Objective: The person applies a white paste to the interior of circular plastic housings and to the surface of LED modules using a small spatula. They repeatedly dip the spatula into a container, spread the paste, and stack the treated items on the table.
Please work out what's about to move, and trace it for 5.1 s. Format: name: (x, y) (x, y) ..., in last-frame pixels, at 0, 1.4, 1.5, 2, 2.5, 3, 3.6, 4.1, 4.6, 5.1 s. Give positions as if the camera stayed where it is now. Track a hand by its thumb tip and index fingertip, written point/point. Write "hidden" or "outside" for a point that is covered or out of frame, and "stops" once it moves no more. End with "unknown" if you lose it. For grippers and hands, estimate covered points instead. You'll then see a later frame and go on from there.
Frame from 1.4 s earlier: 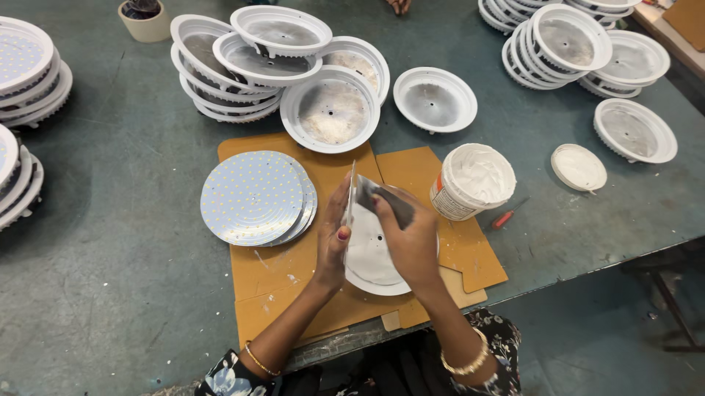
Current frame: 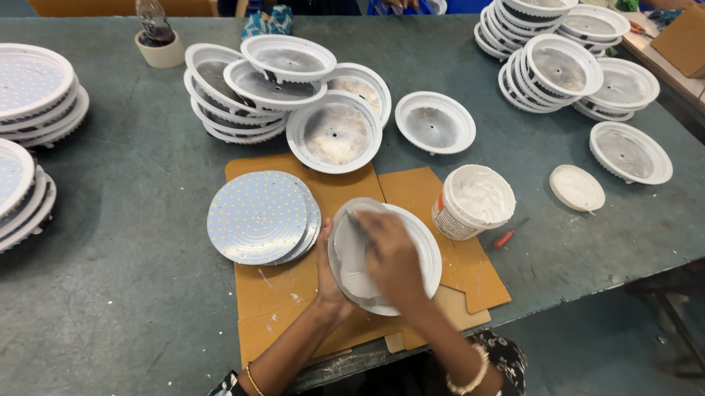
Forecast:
metal spatula: (361, 229) (473, 253) (476, 257) (473, 260) (475, 251) hidden hidden (478, 264) (478, 258) (473, 255)
round LED module disc: (361, 251) (382, 273) (351, 296) outside outside hidden hidden hidden hidden hidden
white circular housing: (397, 259) (384, 273) (352, 296) outside outside hidden hidden hidden hidden hidden
left hand: (322, 227)/(362, 218) (337, 284)/(331, 273) (298, 307)/(295, 290) outside (184, 328)/(106, 237) (370, 193)/(326, 118) (350, 209)/(315, 122) (398, 194)/(390, 108) (421, 215)/(452, 131) (352, 164)/(353, 163)
right hand: (375, 246)/(358, 211) (473, 259)/(473, 248) (476, 260)/(479, 249) (471, 263)/(470, 251) (475, 253)/(476, 242) (453, 271)/(450, 260) (464, 285)/(460, 275) (480, 268)/(479, 256) (479, 262)/(478, 251) (475, 259)/(473, 248)

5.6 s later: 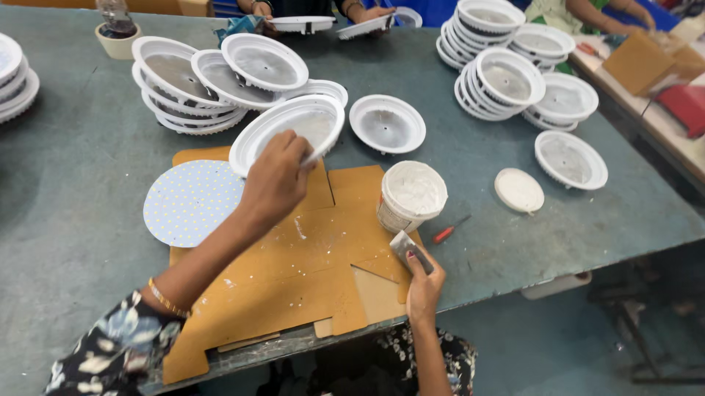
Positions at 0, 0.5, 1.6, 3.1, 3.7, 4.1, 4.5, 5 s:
metal spatula: (410, 252) (448, 228) (432, 177) (406, 184) (332, 229) (356, 221) (329, 207) (303, 255)
white circular housing: (289, 134) (333, 262) (318, 263) (320, 244) (321, 240) (317, 240) stops
left hand: (312, 165)/(304, 161) (347, 322)/(345, 306) (302, 215)/(282, 230) (291, 202)/(272, 227) (290, 204)/(275, 229) stops
right hand: (410, 255)/(410, 245) (446, 240)/(450, 220) (431, 179)/(421, 175) (412, 186)/(403, 177) (341, 267)/(330, 236) (355, 217)/(362, 221) (325, 207)/(330, 209) (319, 259)/(291, 244)

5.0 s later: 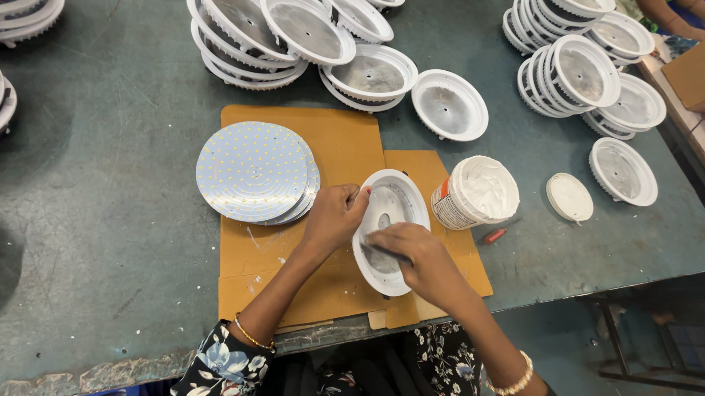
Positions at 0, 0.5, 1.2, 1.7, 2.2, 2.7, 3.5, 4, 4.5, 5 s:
metal spatula: (382, 249) (418, 229) (397, 252) (413, 263) (414, 239) (424, 212) (399, 200) (395, 284) (396, 249) (412, 224)
right hand: (398, 255)/(371, 236) (430, 243)/(413, 225) (395, 256)/(394, 251) (417, 268)/(405, 252) (412, 242)/(412, 232) (420, 207)/(423, 213) (399, 204)/(397, 192) (408, 287)/(378, 269) (402, 257)/(383, 241) (413, 228)/(402, 215)

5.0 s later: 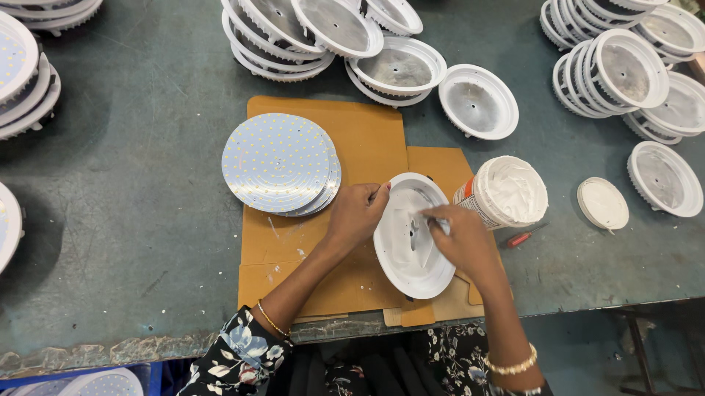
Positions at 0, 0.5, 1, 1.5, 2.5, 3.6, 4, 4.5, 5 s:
metal spatula: (432, 220) (444, 219) (454, 228) (450, 257) (485, 264) (508, 278) (529, 291) (468, 274) (467, 275)
round LED module disc: (275, 162) (275, 162) (275, 162) (275, 162) (278, 161) (405, 250) (405, 246) (420, 252) (400, 251)
left hand: (388, 183)/(374, 209) (390, 185)/(375, 212) (391, 187)/(375, 213) (384, 183)/(372, 204) (330, 172)/(265, 108) (350, 227)/(402, 220) (349, 212)/(401, 206) (426, 300)/(412, 201) (415, 316)/(407, 201)
right hand: (433, 224)/(422, 211) (447, 229)/(438, 215) (451, 238)/(444, 220) (447, 268)/(436, 252) (464, 251)/(454, 236) (414, 272)/(428, 234) (461, 265)/(450, 246) (453, 245)/(448, 249) (507, 265)/(503, 246)

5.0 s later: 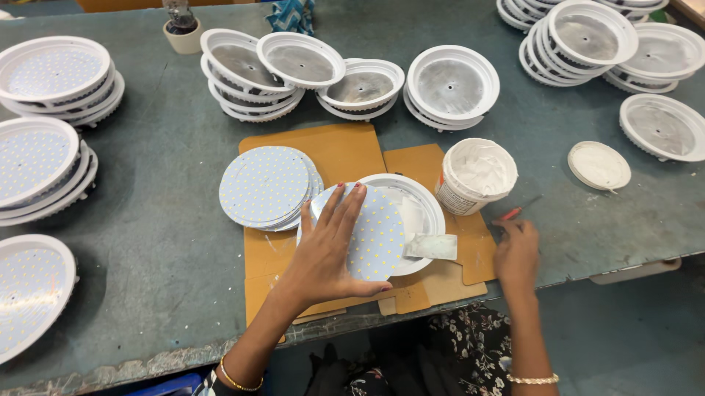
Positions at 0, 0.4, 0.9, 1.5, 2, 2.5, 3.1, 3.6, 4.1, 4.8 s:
round LED module disc: (355, 233) (353, 236) (348, 248) (339, 264) (326, 252) (287, 240) (334, 251) (327, 246) (341, 254) (301, 246)
red-handled screwdriver: (514, 211) (512, 210) (533, 236) (389, 264) (484, 264) (535, 233) stops
left hand: (389, 292)/(357, 189) (388, 298)/(357, 192) (385, 310)/(355, 199) (381, 332)/(356, 213) (361, 304)/(321, 203) (222, 239)/(270, 208) (275, 250)/(315, 227) (268, 249)/(313, 223) (285, 247)/(334, 227) (240, 249)/(276, 216)
right hand: (506, 237)/(498, 220) (519, 228)/(507, 207) (523, 241)/(542, 229) (385, 274)/(393, 251) (483, 269)/(503, 261) (522, 231)/(527, 215) (351, 260)/(351, 248) (381, 263)/(380, 254) (385, 264)/(384, 261) (482, 235)/(490, 237)

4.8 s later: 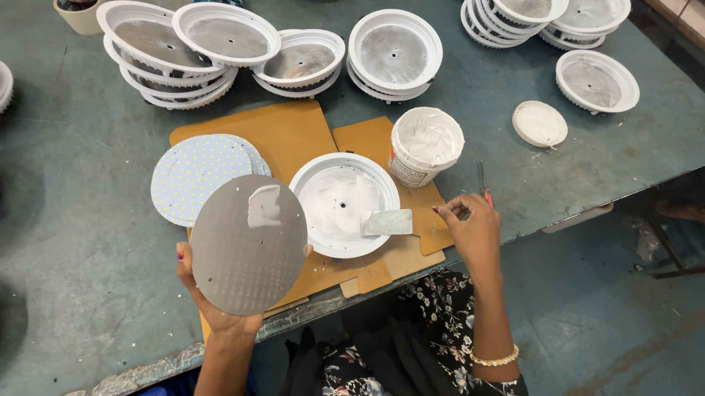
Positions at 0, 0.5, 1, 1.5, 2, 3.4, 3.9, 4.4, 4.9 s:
metal spatula: (387, 222) (386, 225) (390, 203) (409, 233) (415, 222) (380, 257) (476, 130) (415, 139) (426, 121)
round LED module disc: (249, 244) (264, 239) (321, 242) (357, 250) (366, 251) (343, 219) (319, 155) (300, 158) (306, 161)
left hand: (175, 258)/(218, 214) (204, 253)/(229, 228) (280, 239)/(320, 208) (349, 262)/(357, 207) (364, 264)/(369, 202) (300, 205)/(332, 189) (264, 146)/(305, 122) (245, 149)/(288, 128) (252, 150)/(296, 131)
right hand: (439, 209)/(447, 209) (391, 217)/(393, 223) (385, 202)/(389, 186) (387, 227)/(381, 205) (395, 214)/(387, 205) (378, 273)/(365, 237) (463, 134)/(463, 119) (420, 156)/(410, 131) (425, 130)/(435, 117)

